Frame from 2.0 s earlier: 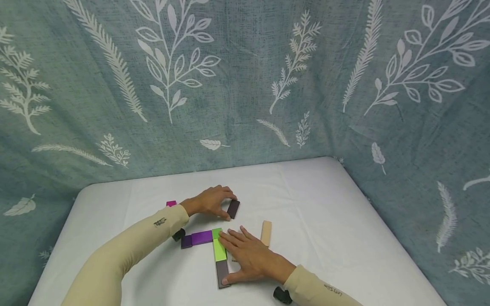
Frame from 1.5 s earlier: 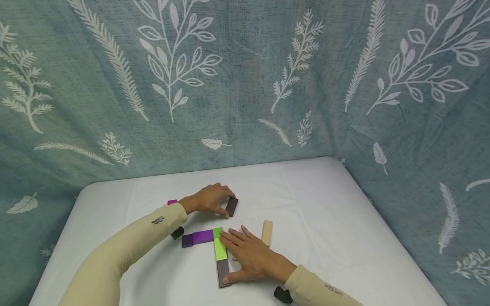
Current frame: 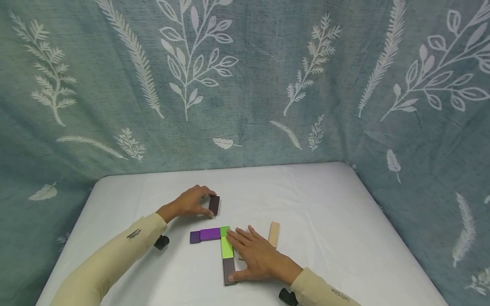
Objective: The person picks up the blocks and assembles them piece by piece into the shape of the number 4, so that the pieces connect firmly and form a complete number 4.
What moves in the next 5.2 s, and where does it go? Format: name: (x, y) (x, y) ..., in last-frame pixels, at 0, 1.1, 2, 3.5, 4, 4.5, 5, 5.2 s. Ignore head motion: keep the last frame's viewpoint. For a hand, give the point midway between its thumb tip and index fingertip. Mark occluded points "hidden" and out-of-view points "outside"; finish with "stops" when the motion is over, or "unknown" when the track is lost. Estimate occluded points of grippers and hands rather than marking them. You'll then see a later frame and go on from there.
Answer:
dark brown rectangular block: (214, 205) (195, 215) (196, 220) stops
left hand: (222, 203) (203, 212) (204, 217) (205, 218) (205, 218) (205, 218) (195, 205) (186, 199)

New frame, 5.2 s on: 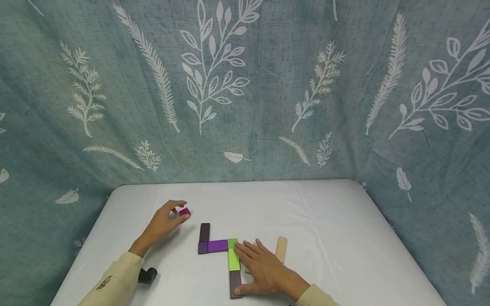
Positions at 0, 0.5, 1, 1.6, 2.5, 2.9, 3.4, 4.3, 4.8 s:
small magenta cube: (185, 212) (185, 212) (185, 212) (185, 213) (186, 212) (189, 212) (195, 213) (205, 214) (206, 216)
left hand: (196, 208) (189, 206) (193, 209) (194, 210) (194, 210) (197, 209) (204, 210) (213, 211) (213, 212)

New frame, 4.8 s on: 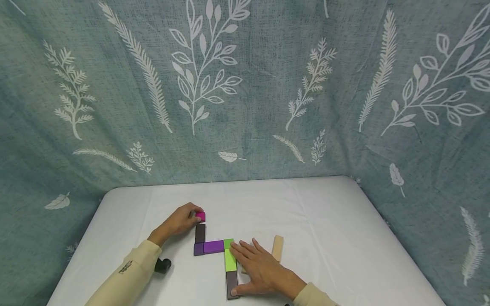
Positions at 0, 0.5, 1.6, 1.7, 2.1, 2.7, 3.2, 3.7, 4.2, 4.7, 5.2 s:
left hand: (209, 213) (209, 213) (209, 216) (209, 216) (209, 215) (208, 212) (210, 216) (219, 233) (227, 245) (231, 251) (233, 253)

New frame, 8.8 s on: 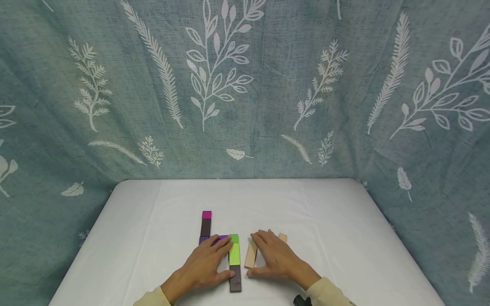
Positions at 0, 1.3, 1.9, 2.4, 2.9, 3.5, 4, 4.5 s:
plain light wooden block: (283, 238) (283, 238) (280, 248) (278, 246) (275, 239) (267, 230) (266, 226) (258, 224)
right hand: (255, 248) (280, 246) (281, 246) (279, 244) (277, 238) (271, 229) (269, 228) (263, 224)

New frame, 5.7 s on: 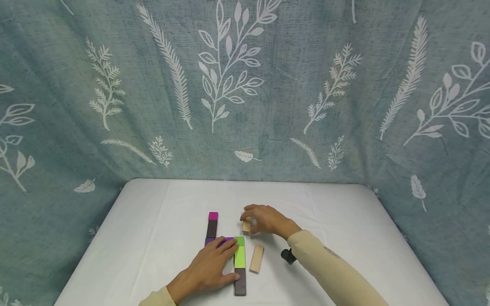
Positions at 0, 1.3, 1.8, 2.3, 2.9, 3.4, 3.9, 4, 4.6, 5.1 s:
right hand: (251, 225) (245, 228) (244, 227) (244, 227) (243, 227) (244, 221) (253, 223) (255, 225) (260, 244) (262, 254)

